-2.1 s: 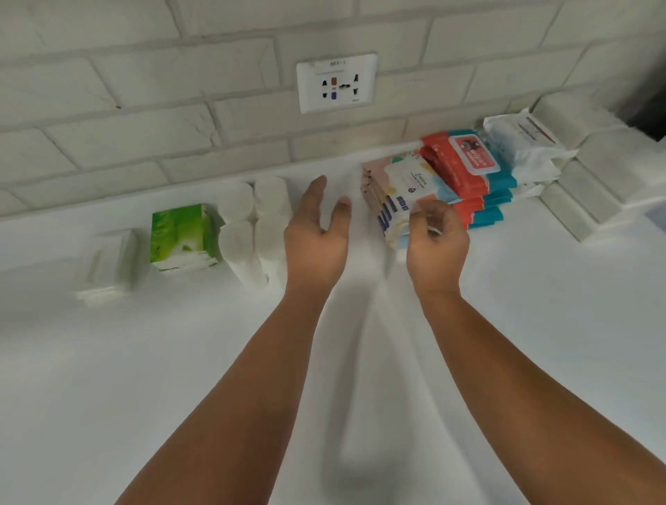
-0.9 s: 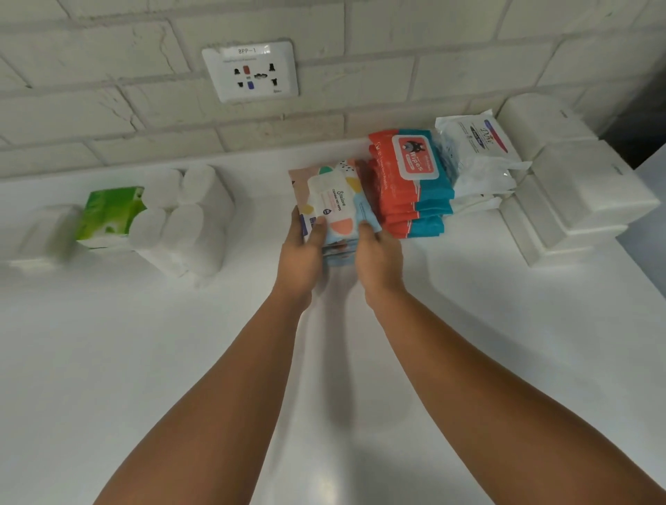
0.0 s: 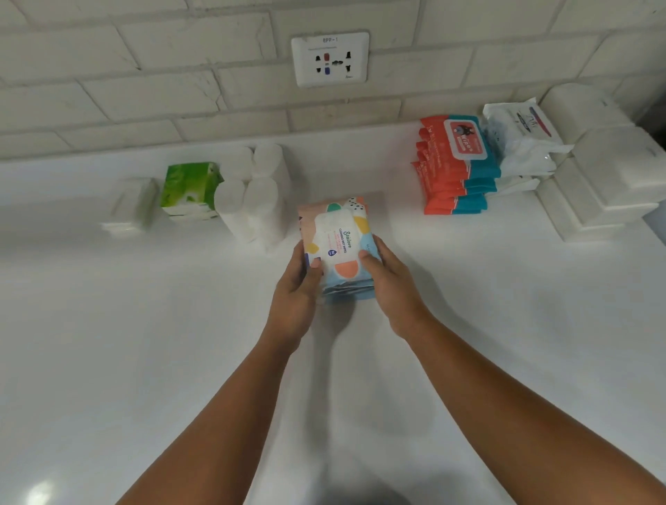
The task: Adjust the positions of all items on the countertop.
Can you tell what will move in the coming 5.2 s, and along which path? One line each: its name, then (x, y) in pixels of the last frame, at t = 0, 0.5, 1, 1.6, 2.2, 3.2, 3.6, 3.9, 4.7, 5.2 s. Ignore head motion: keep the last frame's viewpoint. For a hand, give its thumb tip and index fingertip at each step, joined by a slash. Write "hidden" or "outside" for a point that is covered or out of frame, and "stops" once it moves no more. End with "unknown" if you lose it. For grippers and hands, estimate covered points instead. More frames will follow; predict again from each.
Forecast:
stack of pastel patterned wipe packs: (339, 246) (334, 213) (334, 177) stops
stack of red and teal wipe packs: (458, 162) (458, 162) (458, 162) (458, 162) (458, 162) (455, 161) (450, 187) (439, 204) (419, 186) (413, 167)
left hand: (319, 259)/(313, 238) (313, 228)/(315, 215) (317, 188)/(321, 175) (317, 187)/(322, 174) (346, 181)/(337, 157) (456, 153)/(455, 153) (451, 183)/(445, 179) (437, 205)/(429, 197) (412, 184)/(409, 181) (407, 158)/(406, 158)
right hand: (360, 252)/(359, 237) (358, 222)/(353, 213) (355, 181)/(351, 175) (354, 178)/(350, 170) (398, 201)/(391, 197) (484, 164)/(467, 169) (480, 196)/(464, 198) (472, 214)/(457, 214) (443, 178)/(431, 178) (436, 155)/(421, 159)

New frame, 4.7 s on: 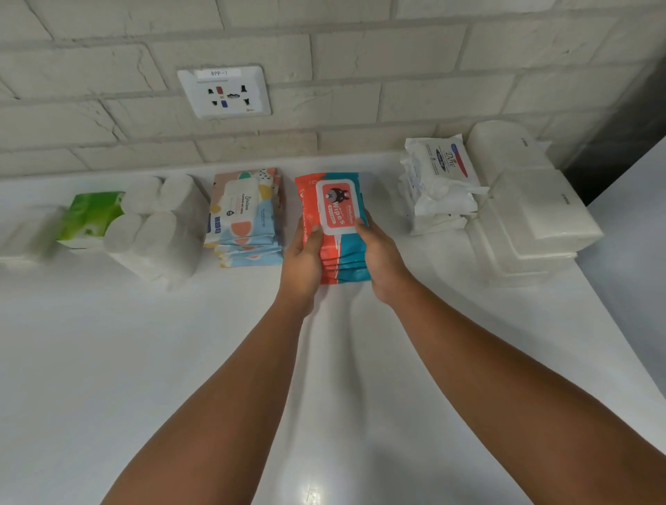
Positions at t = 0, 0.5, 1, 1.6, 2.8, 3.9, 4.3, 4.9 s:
stack of red and teal wipe packs: (335, 224) (332, 202) (331, 199) stops
stack of white wipe packs: (441, 181) (441, 181) (441, 181) (441, 181) (436, 174) (424, 186) (416, 178) (419, 171)
left hand: (315, 225)/(320, 219) (314, 196)/(320, 194) (313, 194)/(319, 193) (385, 173)/(370, 153) (433, 170)/(420, 166) (420, 191)/(413, 184) (415, 178)/(407, 174) (417, 173)/(409, 170)
right hand: (350, 219)/(347, 215) (346, 193)/(340, 195) (347, 189)/(343, 190) (441, 216)/(437, 210) (461, 180)/(448, 189) (444, 197)/(436, 193) (437, 185)/(427, 182) (438, 179)/(428, 176)

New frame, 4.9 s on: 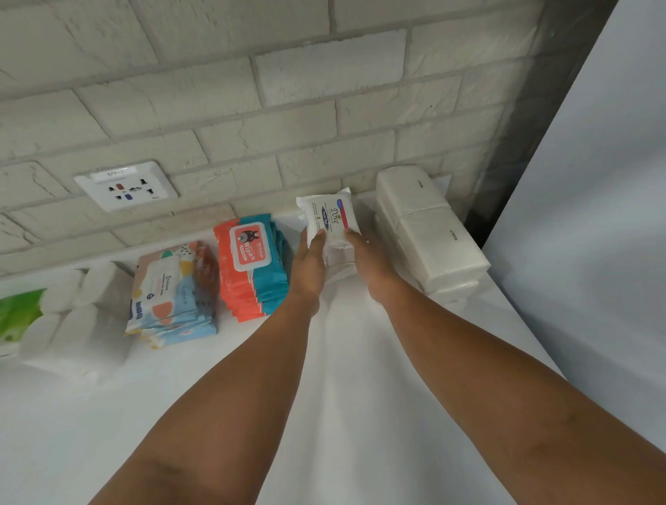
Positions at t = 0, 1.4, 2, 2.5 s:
stack of white tissue packs: (440, 255) (438, 257) (444, 254) (460, 266)
left hand: (323, 229)/(321, 224) (422, 221)/(409, 225) (422, 219)/(411, 222) (397, 232)/(397, 223)
right hand: (345, 231)/(340, 227) (453, 214)/(430, 224) (459, 213)/(437, 222) (457, 201)/(448, 186)

